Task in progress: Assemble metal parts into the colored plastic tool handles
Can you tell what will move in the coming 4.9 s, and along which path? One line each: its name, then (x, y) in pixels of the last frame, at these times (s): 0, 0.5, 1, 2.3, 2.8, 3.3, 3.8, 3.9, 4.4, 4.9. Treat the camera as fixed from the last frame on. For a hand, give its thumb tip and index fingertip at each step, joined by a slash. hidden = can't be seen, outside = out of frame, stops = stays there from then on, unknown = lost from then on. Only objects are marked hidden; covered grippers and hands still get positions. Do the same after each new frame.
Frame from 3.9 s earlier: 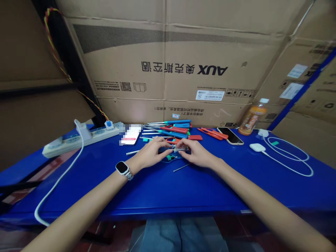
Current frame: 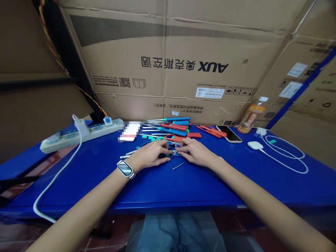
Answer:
blue utility lighter with metal tube: (170, 154) (168, 154) (166, 155) (162, 155) stops
left hand: (170, 159)/(173, 155) (164, 152)/(167, 149) (160, 152)/(163, 154) (155, 157)/(161, 153) (153, 156)/(157, 157) (154, 155)/(156, 159) (154, 156)/(157, 158) (155, 156)/(156, 158) stops
right hand: (179, 153)/(176, 152) (175, 150)/(171, 147) (170, 151)/(167, 153) (166, 155)/(166, 156) stops

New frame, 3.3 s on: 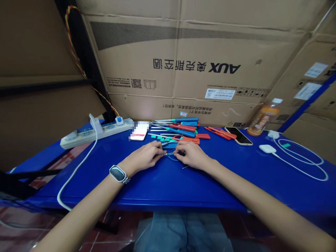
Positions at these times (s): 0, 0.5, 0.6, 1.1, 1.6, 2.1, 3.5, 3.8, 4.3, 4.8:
bare lighter mechanism with metal tube: hidden hidden hidden hidden hidden hidden (166, 142) (172, 141) (168, 141) (177, 136)
left hand: (164, 154)/(165, 158) (164, 155)/(166, 157) (164, 155)/(165, 157) (165, 154)/(166, 156) (164, 156)/(164, 157) (169, 156)/(167, 155) (169, 155)/(170, 158) (166, 153)/(170, 152) (154, 144)/(159, 143) (166, 134)/(167, 135)
right hand: (176, 154)/(175, 157) (176, 155)/(175, 156) (176, 155)/(175, 156) (176, 155)/(175, 156) (176, 154)/(176, 156) (176, 154)/(176, 156) (177, 152)/(176, 153) (180, 146)/(179, 146) (176, 147)/(175, 148) (185, 139)/(186, 141)

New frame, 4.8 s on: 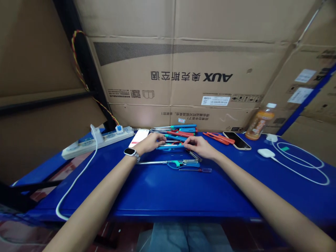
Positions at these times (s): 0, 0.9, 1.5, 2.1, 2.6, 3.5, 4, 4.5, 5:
blue plastic handle cover: (171, 149) (182, 145) (185, 151) (185, 160) (185, 163) (182, 162) (180, 162) (181, 162) (182, 160)
bare lighter mechanism with metal tube: (176, 143) hidden hidden (181, 154) stops
left hand: (165, 141)/(166, 142) (175, 151)/(176, 141) (180, 158)/(181, 148) (176, 170)/(175, 159) (170, 166)/(170, 163) (178, 168)/(173, 161) (176, 169)/(173, 161) (177, 169)/(174, 161) (173, 163)/(172, 160)
right hand: (183, 146)/(185, 148) (187, 149)/(184, 139) (188, 155)/(184, 149) (193, 164)/(190, 158) (191, 166)/(189, 160) (188, 166)/(185, 161) (185, 166)/(183, 162) (185, 166)/(184, 162) (186, 166)/(188, 161)

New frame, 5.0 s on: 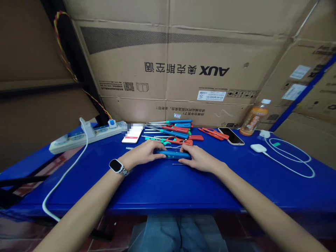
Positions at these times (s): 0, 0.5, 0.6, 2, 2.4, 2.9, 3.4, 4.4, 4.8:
blue utility lighter with metal tube: (169, 155) (170, 148) (168, 142) (157, 141) (166, 143) (161, 146) (165, 145) (161, 142) (160, 137)
blue plastic handle cover: (175, 155) (176, 150) (175, 146) hidden hidden hidden hidden (164, 150) (168, 141)
left hand: (167, 157)/(166, 154) (164, 146)/(167, 144) (163, 139)/(164, 133) (161, 141)/(161, 144) (164, 145)/(161, 150) (163, 147)/(160, 151) (169, 146)/(171, 144) (158, 123)/(161, 128) (158, 131)/(152, 146)
right hand: (180, 161)/(182, 156) (177, 155)/(182, 156) (178, 152)/(181, 154) (189, 129)/(188, 133) (190, 129)/(190, 132) (188, 134)/(192, 137) (170, 143)/(172, 141) (160, 150)/(163, 152) (176, 139)/(177, 148)

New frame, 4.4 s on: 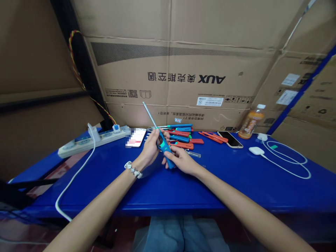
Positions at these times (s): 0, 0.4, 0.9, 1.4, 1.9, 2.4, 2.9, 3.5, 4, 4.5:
blue utility lighter with metal tube: (164, 146) (163, 141) (172, 158) (168, 160) (162, 163) (162, 163) (163, 163) (163, 164) (163, 164) (170, 161)
blue plastic handle cover: (167, 153) (170, 144) (177, 157) (173, 158) (170, 161) (170, 161) (169, 161) (170, 162) (170, 162) (174, 160)
small screwdriver with translucent red handle: (191, 167) (191, 167) (191, 167) (184, 167) (177, 145) (178, 140) (172, 142) (187, 139) (185, 140) (188, 139)
left hand: (162, 128)/(164, 133) (161, 135)/(156, 149) (173, 162)/(174, 156) (168, 165)/(167, 159) (172, 150)/(176, 149) (167, 149)/(168, 150) (168, 169)/(165, 160) (173, 153)/(172, 154) (173, 153)/(170, 155) (180, 165)/(177, 158)
right hand: (164, 153)/(165, 155) (178, 143)/(179, 151) (174, 159)/(173, 157) (183, 168)/(184, 166) (174, 150)/(176, 152) (173, 140)/(173, 143) (168, 142)/(170, 148) (182, 135)/(180, 142) (179, 139)/(177, 144) (180, 138)/(180, 146)

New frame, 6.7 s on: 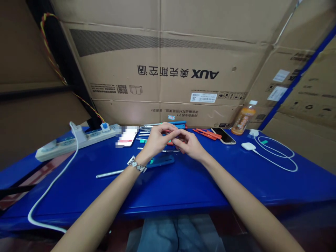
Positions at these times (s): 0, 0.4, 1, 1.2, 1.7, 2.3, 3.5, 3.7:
left hand: (181, 131)/(178, 135) (182, 131)/(177, 133) (181, 132)/(179, 135) (181, 132)/(181, 131) (180, 131)/(179, 131) (180, 132)/(176, 133) (172, 163)/(172, 156) (173, 162)/(173, 157)
right hand: (171, 139)/(171, 138) (170, 138)/(174, 138) (170, 139)/(169, 138) (170, 140)/(170, 141) (172, 140)/(173, 141) (169, 140)/(177, 141) (173, 131)/(170, 135) (170, 131)/(179, 134)

